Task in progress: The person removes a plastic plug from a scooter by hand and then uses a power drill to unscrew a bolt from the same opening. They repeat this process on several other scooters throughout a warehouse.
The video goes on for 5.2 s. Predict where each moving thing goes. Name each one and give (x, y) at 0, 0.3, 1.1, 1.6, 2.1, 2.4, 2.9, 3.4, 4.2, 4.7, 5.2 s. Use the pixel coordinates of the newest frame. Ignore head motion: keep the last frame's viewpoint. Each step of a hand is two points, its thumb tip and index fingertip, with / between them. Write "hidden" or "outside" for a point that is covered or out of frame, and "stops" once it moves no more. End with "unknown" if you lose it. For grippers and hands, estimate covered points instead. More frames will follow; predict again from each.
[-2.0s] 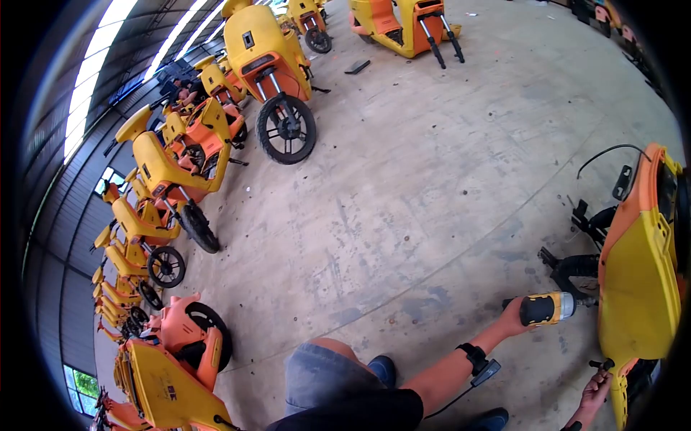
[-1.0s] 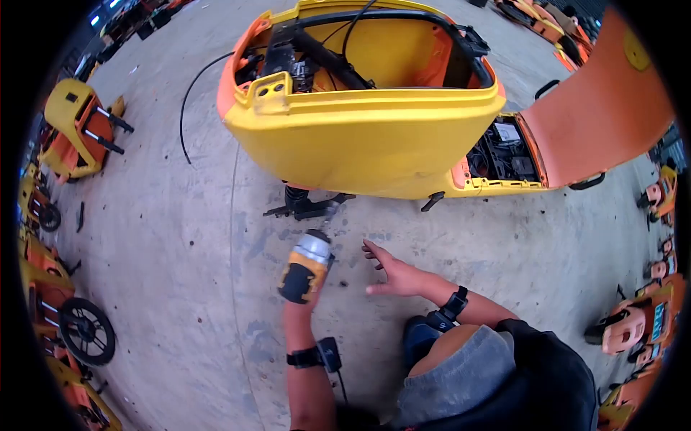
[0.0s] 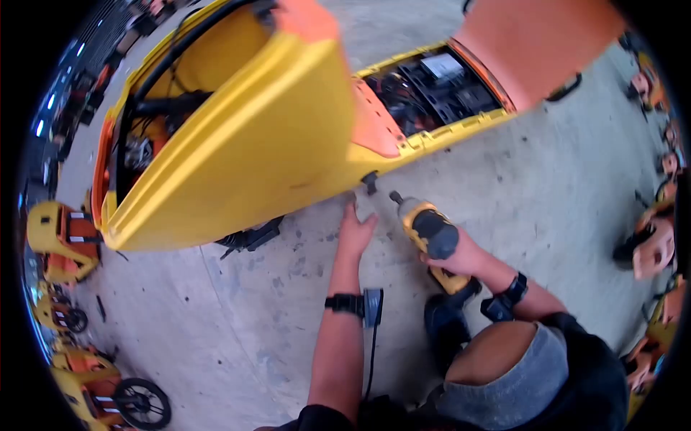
yellow cordless impact wrench: (429, 228) (407, 249) (400, 249) (408, 247) (405, 248) (414, 243) (442, 245) (441, 247) (453, 231) (445, 242) (439, 251)
metal socket bit: (396, 197) (383, 194) (377, 192) (378, 195) (378, 194) (387, 191) (418, 193) (418, 194) (417, 194) (407, 204) (400, 211)
left hand: (371, 212)/(353, 194) (376, 197)/(370, 188) (369, 197)/(370, 191) (367, 200)/(365, 187) (366, 200)/(363, 186) (368, 204)/(363, 190) (372, 184)/(386, 189) (370, 182)/(389, 187) (372, 181)/(385, 183) (370, 187)/(380, 191) (372, 186)/(384, 189)
right hand: (424, 257)/(418, 235) (422, 251)/(422, 226) (418, 250)/(413, 220) (430, 241)/(419, 214) (425, 246)/(424, 227) (430, 248)/(422, 218) (441, 266)/(443, 230) (432, 258)/(431, 242) (452, 228)/(446, 228) (430, 245)/(425, 231) (438, 266)/(431, 247)

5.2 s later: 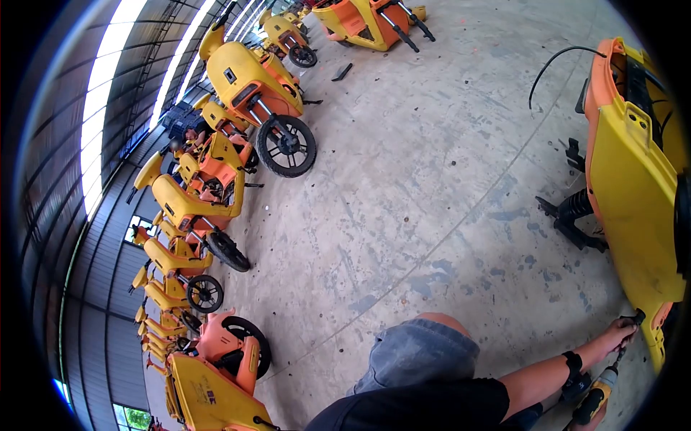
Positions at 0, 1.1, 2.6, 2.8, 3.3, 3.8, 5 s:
yellow cordless impact wrench: (595, 398) hidden (249, 424) (244, 416) (274, 416) (266, 413) (272, 416)
metal socket bit: (622, 352) (582, 349) (249, 396) (241, 400) (261, 413) (253, 416) (259, 418)
left hand: (634, 319)/(631, 330) (591, 321)/(596, 316) outside/(311, 430) outside (275, 417)/(276, 416) (266, 414)/(271, 412) (276, 420)/(272, 417)
right hand: (585, 403)/(596, 389) (569, 382)/(577, 367) outside/(252, 422) (243, 430)/(246, 421) (271, 428)/(272, 422) (267, 424)/(266, 418) (274, 428)/(274, 425)

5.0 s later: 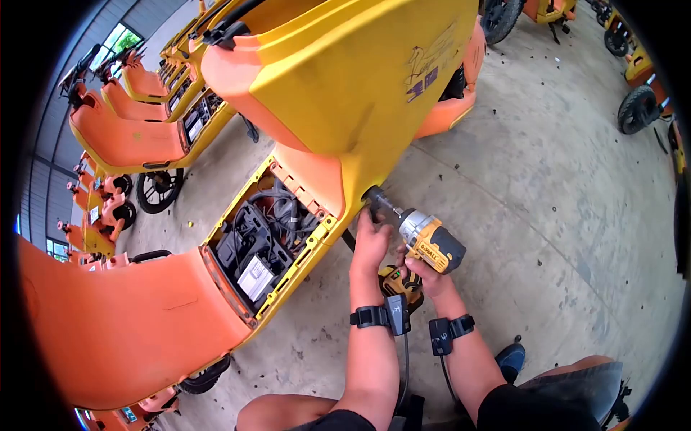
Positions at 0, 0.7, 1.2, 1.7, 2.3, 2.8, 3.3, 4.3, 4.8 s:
yellow cordless impact wrench: (432, 241) (434, 237) (437, 236) (470, 244) (482, 235) (612, 277) hidden hidden hidden
metal socket bit: (387, 205) (385, 205) (391, 200) (424, 207) (416, 217) (482, 272) hidden hidden hidden
left hand: (387, 225)/(374, 206) (389, 222)/(380, 204) (389, 221)/(379, 206) (372, 231)/(371, 228) (403, 222)/(409, 220) (448, 309)/(457, 304) unknown
right hand: (408, 261)/(401, 246) (413, 256)/(403, 249) (417, 257)/(413, 236) (455, 266)/(448, 245) (466, 254)/(464, 242) (599, 292)/(592, 282) unknown

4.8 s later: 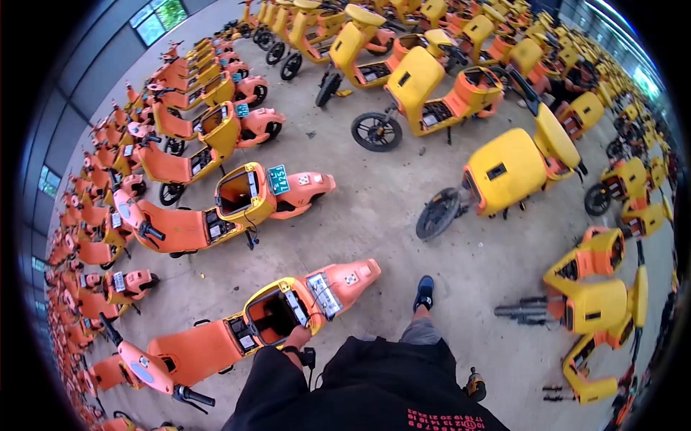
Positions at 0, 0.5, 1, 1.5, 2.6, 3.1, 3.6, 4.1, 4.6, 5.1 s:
yellow cordless impact wrench: (475, 385) (496, 240) (439, 170) (362, 139) (232, 256) (255, 268) (247, 255) (244, 253) (249, 263) (256, 267)
metal socket bit: hidden (481, 243) hidden hidden (271, 300) (271, 300) (271, 300) (263, 289) (251, 289) (261, 285)
left hand: (310, 331)/(307, 332) (304, 316)/(307, 317) (322, 279)/(328, 283) (303, 271)/(307, 273) (267, 285)/(271, 293) (264, 292)/(270, 289) (270, 292)/(269, 296) (261, 287)/(264, 287) (251, 291)/(250, 288) (261, 294)/(261, 291)
right hand: (459, 391)/(465, 384) (491, 253)/(488, 248) (440, 184)/(438, 181) (366, 150)/(364, 149) (237, 257)/(236, 260) (258, 272)/(261, 275) (252, 261)/(252, 261) (248, 259)/(248, 260) (250, 265)/(256, 270) (259, 270)/(262, 273)

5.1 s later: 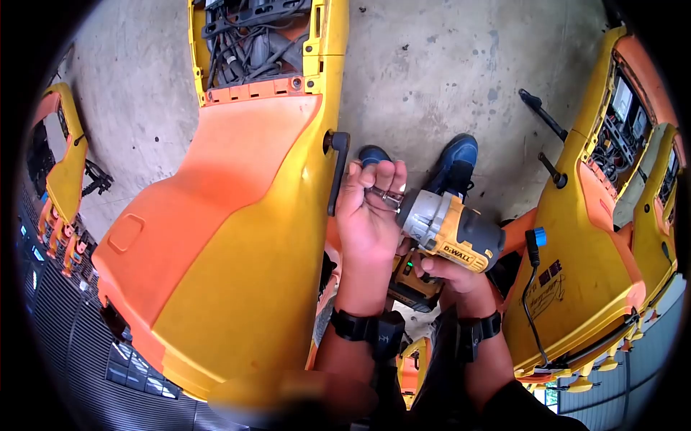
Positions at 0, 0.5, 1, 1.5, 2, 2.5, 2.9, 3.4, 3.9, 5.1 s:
yellow cordless impact wrench: (450, 231) (460, 222) (437, 178) (428, 166) (433, 150) (432, 149) (433, 153) (468, 150) (491, 156) (483, 150)
metal socket bit: (379, 197) (379, 175) (373, 148) (368, 143) (366, 137) (362, 136) (361, 138) (397, 125) (432, 122) (429, 118)
left hand: (348, 163)/(358, 167) (385, 157)/(388, 158) (374, 189)/(339, 169) (352, 191)/(337, 183) (343, 196)/(336, 191) (348, 191)/(338, 196) (348, 193)/(337, 202) (349, 194)/(327, 183) (341, 135)/(354, 127) (348, 134)/(361, 128)
right hand: (421, 263)/(415, 225) (433, 252)/(429, 222) (427, 206)/(407, 186) (421, 195)/(400, 180) (428, 182)/(407, 174) (423, 180)/(409, 180) (430, 184)/(404, 166) (463, 181)/(434, 167) (481, 185)/(456, 170) (469, 180)/(455, 160)

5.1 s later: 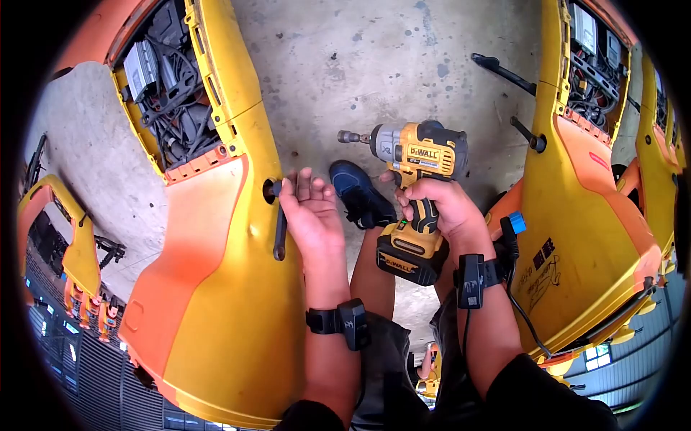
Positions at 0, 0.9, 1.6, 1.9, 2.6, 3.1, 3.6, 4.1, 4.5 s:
yellow cordless impact wrench: (420, 150) (434, 140) (474, 127) (482, 132) (485, 129) (487, 125) (482, 127) stops
metal socket bit: (351, 137) (480, 106) (527, 132) (530, 140) (529, 137) (531, 135) (527, 133) stops
black pedal crank arm: (525, 131) (525, 131) (529, 133) (530, 147) (527, 153) stops
left hand: (283, 178)/(295, 167) (453, 183)/(441, 142) (477, 156)/(483, 137) (479, 160)/(481, 144) (483, 153)/(486, 140) (483, 149)/(486, 126) (482, 153)/(495, 138) (482, 147)/(493, 139) (477, 150)/(490, 136)
right hand: (411, 188)/(393, 170) (407, 166)/(429, 128) (519, 123)/(525, 123) (523, 128)/(517, 130) (518, 146)/(516, 149) (520, 147)/(515, 149) (519, 148)/(513, 150) (519, 149)/(514, 150) (517, 146)/(515, 145)

